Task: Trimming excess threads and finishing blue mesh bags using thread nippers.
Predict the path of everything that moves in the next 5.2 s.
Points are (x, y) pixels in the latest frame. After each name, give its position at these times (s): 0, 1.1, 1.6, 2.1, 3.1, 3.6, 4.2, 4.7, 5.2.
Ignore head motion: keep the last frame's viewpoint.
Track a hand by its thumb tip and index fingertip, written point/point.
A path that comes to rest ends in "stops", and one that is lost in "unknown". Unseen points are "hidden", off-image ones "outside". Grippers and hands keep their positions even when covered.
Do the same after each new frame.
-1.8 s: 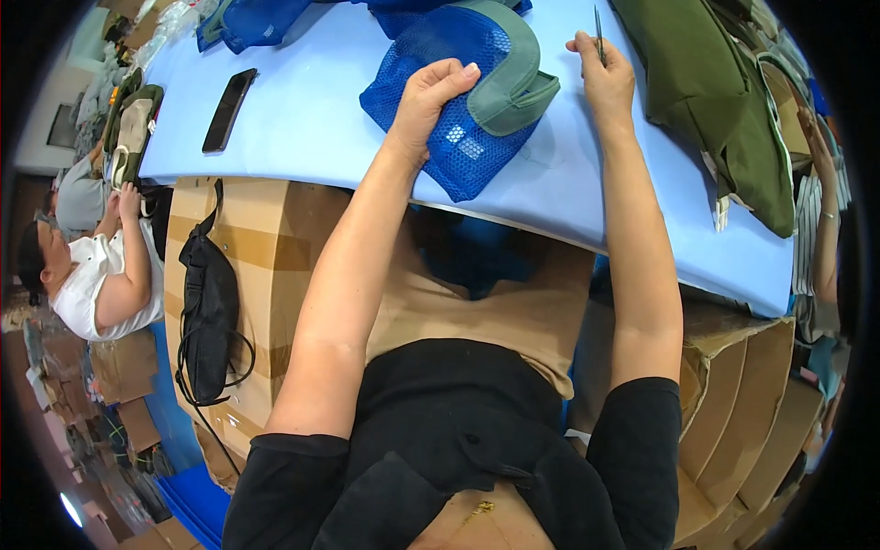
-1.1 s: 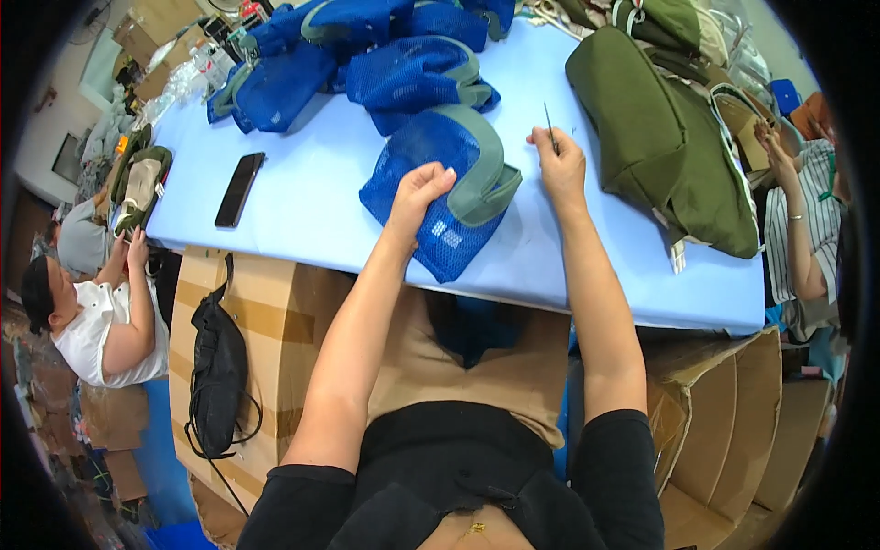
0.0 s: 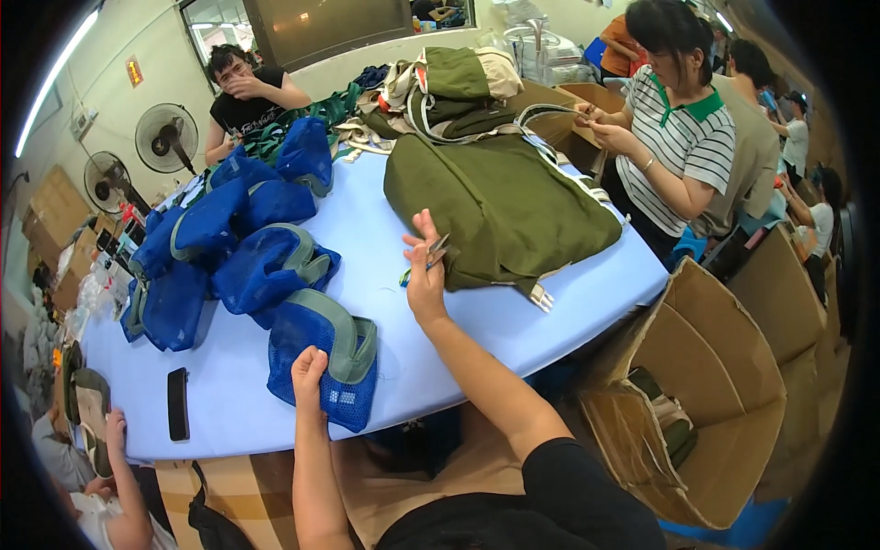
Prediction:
blue mesh bag with gray-green trim: (325, 357) (322, 303) (296, 293) (297, 326) (252, 370) (236, 400) (308, 371) (335, 364) (275, 361)
thread nippers: (430, 257) (396, 267) (378, 274) (374, 286) (362, 322) (421, 355) (366, 285) (381, 271) (378, 283)
left hand: (322, 351)/(318, 369) (333, 333)/(335, 333) (333, 317)/(301, 299) (341, 355)/(321, 335) (253, 408)/(258, 400) (257, 414)/(267, 404) (359, 426)/(353, 426) (388, 413)/(384, 388) (265, 390)/(286, 358)
right hand: (424, 242)/(431, 213) (376, 264)/(355, 273) (361, 270)/(336, 277) (351, 305)/(349, 302) (354, 326)/(338, 319) (404, 367)/(388, 363) (349, 312)/(350, 304) (361, 290)/(359, 286) (355, 294)/(350, 297)

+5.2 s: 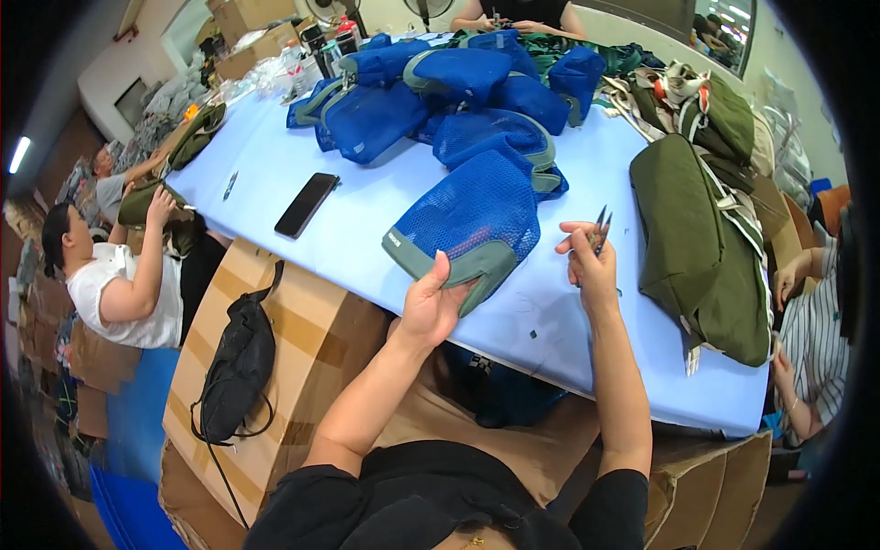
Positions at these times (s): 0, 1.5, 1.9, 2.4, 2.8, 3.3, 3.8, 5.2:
blue mesh bag with gray-green trim: (467, 231) (437, 186) (457, 224) (477, 242) (472, 239) (484, 251) stops
thread nippers: (598, 236) (616, 238) (616, 235) (607, 233) (602, 232) (594, 238) stops
left hand: (438, 250)/(476, 236) (488, 268)/(482, 240) (502, 324)/(496, 273) (494, 341)/(495, 310) (468, 305)/(480, 295) (522, 292)/(537, 263) unknown
right hand: (574, 230)/(564, 228) (593, 226)/(593, 229) (592, 225)/(591, 230) (586, 225)/(582, 225) (579, 227)/(575, 226) (574, 237)/(568, 226) (574, 233)/(566, 230) (578, 236)/(569, 239)

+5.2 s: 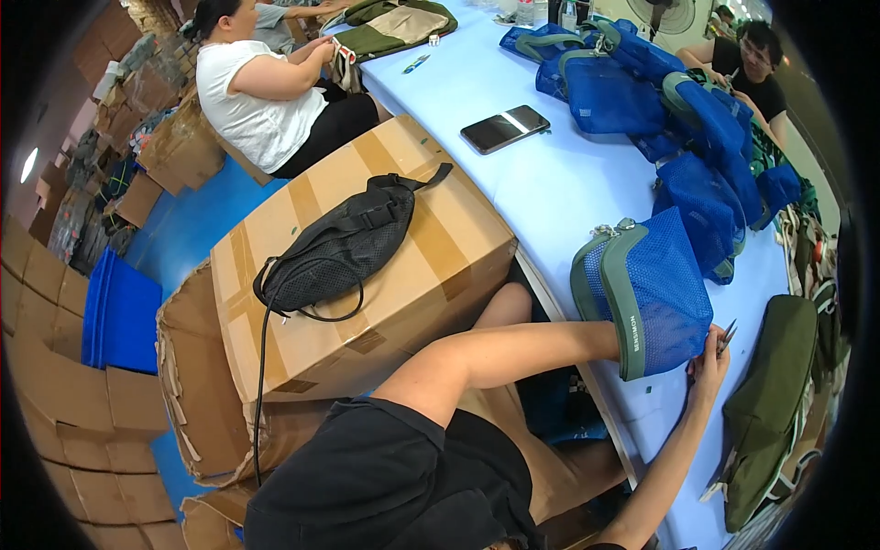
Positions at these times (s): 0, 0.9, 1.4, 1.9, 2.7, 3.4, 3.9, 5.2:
blue mesh bag with gray-green trim: (645, 293) (643, 304) (653, 306) (663, 291) (690, 289) (708, 296) (704, 297) hidden
thread nippers: (722, 344) (720, 343) (730, 344) (733, 341) (736, 342) (722, 361) (730, 359) (697, 353)
left hand: (677, 357)/(696, 342) (651, 373)/(671, 362) (631, 384)/(648, 376) (631, 367)/(628, 359) (667, 260)/(677, 286) (671, 265)/(684, 286) (674, 272)/(687, 293) unknown
right hand: (714, 330)/(704, 325) (707, 331)/(703, 333) (721, 329)/(715, 333) (722, 328)/(716, 327) (737, 330)/(722, 318) (714, 331)/(736, 327) (724, 332)/(726, 335) (693, 341)/(670, 328)

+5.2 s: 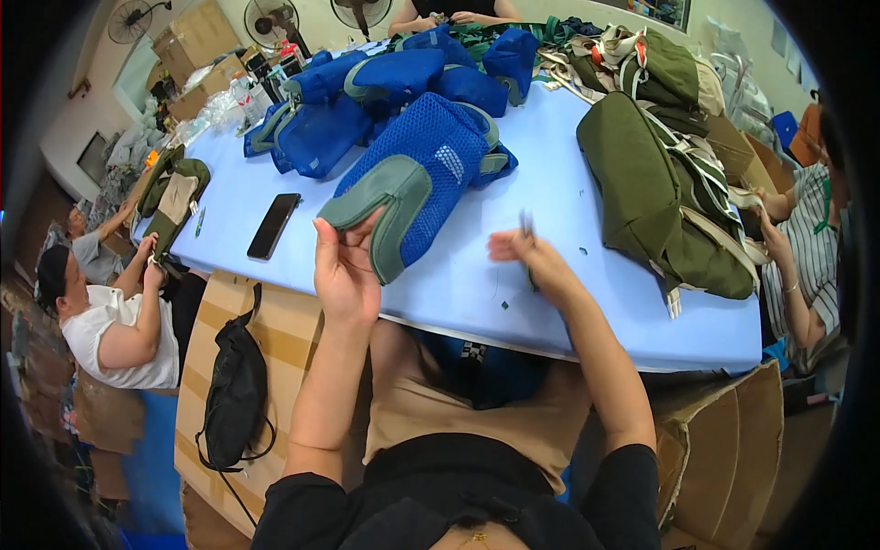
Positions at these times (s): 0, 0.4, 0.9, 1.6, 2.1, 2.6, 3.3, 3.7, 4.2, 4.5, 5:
blue mesh bag with gray-green trim: hidden (399, 203) (439, 224) (471, 230) (465, 253) (444, 273) (489, 280) (503, 281) (464, 289) (440, 293) (430, 287)
thread nippers: (528, 241) (555, 287) (567, 276) (570, 260) (568, 311) (538, 338) (565, 388) (567, 299) (566, 353) (552, 369) (532, 319)
right hand: (510, 239)/(490, 247) (540, 282)/(518, 287) (543, 267)/(526, 267) (525, 251)/(534, 241) (518, 294)/(533, 282) (489, 328)/(507, 309) (554, 363)/(558, 304) (565, 298)/(568, 246) (548, 321)/(535, 295) (529, 348)/(522, 332) (521, 303)/(505, 306)

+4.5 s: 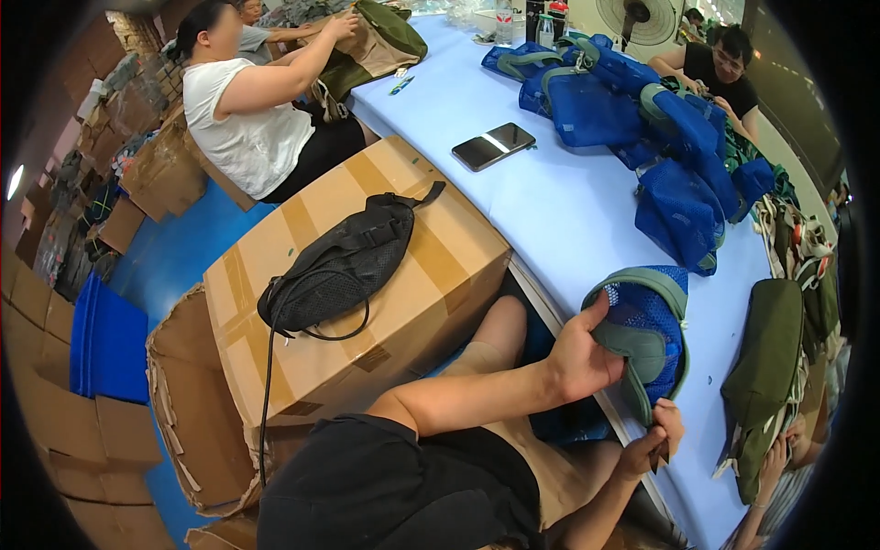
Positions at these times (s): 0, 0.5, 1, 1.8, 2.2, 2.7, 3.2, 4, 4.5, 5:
blue mesh bag with gray-green trim: (639, 337) (629, 323) (641, 287) (655, 274) (661, 269) (659, 268) (660, 270) (675, 274) stops
thread nippers: (657, 454) (659, 403) (681, 343) (693, 309) stops
left hand: (606, 292)/(647, 298) (597, 284)/(631, 287) (606, 256)/(645, 260) unknown
right hand: (660, 427)/(657, 410) (663, 386)/(649, 378) (681, 343)/(681, 336) (686, 319)/(699, 308) (687, 325)/(700, 319) stops

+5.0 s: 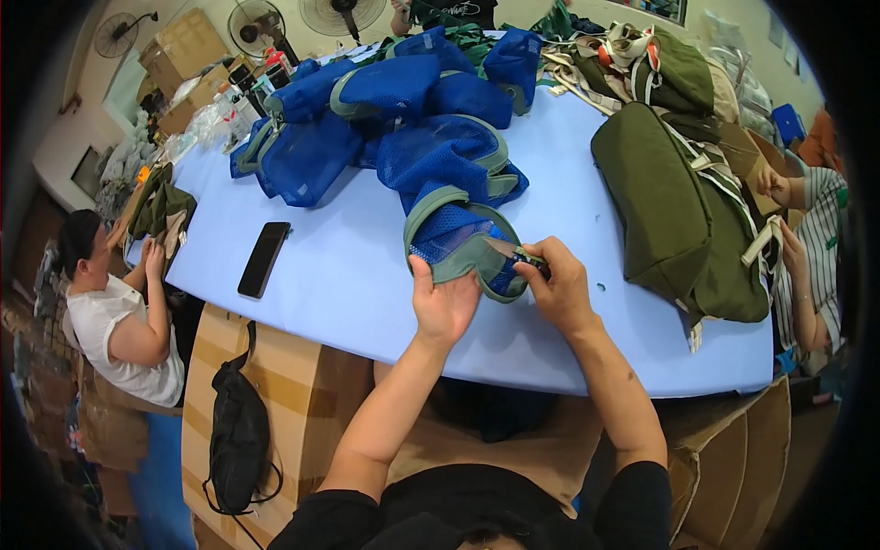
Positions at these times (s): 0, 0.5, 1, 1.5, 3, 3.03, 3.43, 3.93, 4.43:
blue mesh bag with gray-green trim: (462, 244) (464, 243) (467, 242) (467, 243) (472, 243) (472, 243) (471, 243) (478, 236) (484, 233)
thread nippers: (518, 256) (511, 269) (509, 269) (507, 272) (503, 280) (503, 280) (508, 273) (495, 304) (526, 288)
right hand: (519, 266)/(531, 253) (523, 279)/(530, 259) (523, 280)/(530, 262) (523, 280)/(528, 260) (522, 288)/(527, 270) (522, 289)/(527, 271) (521, 290)/(527, 265) (510, 290)/(499, 272) (524, 287)/(521, 273)

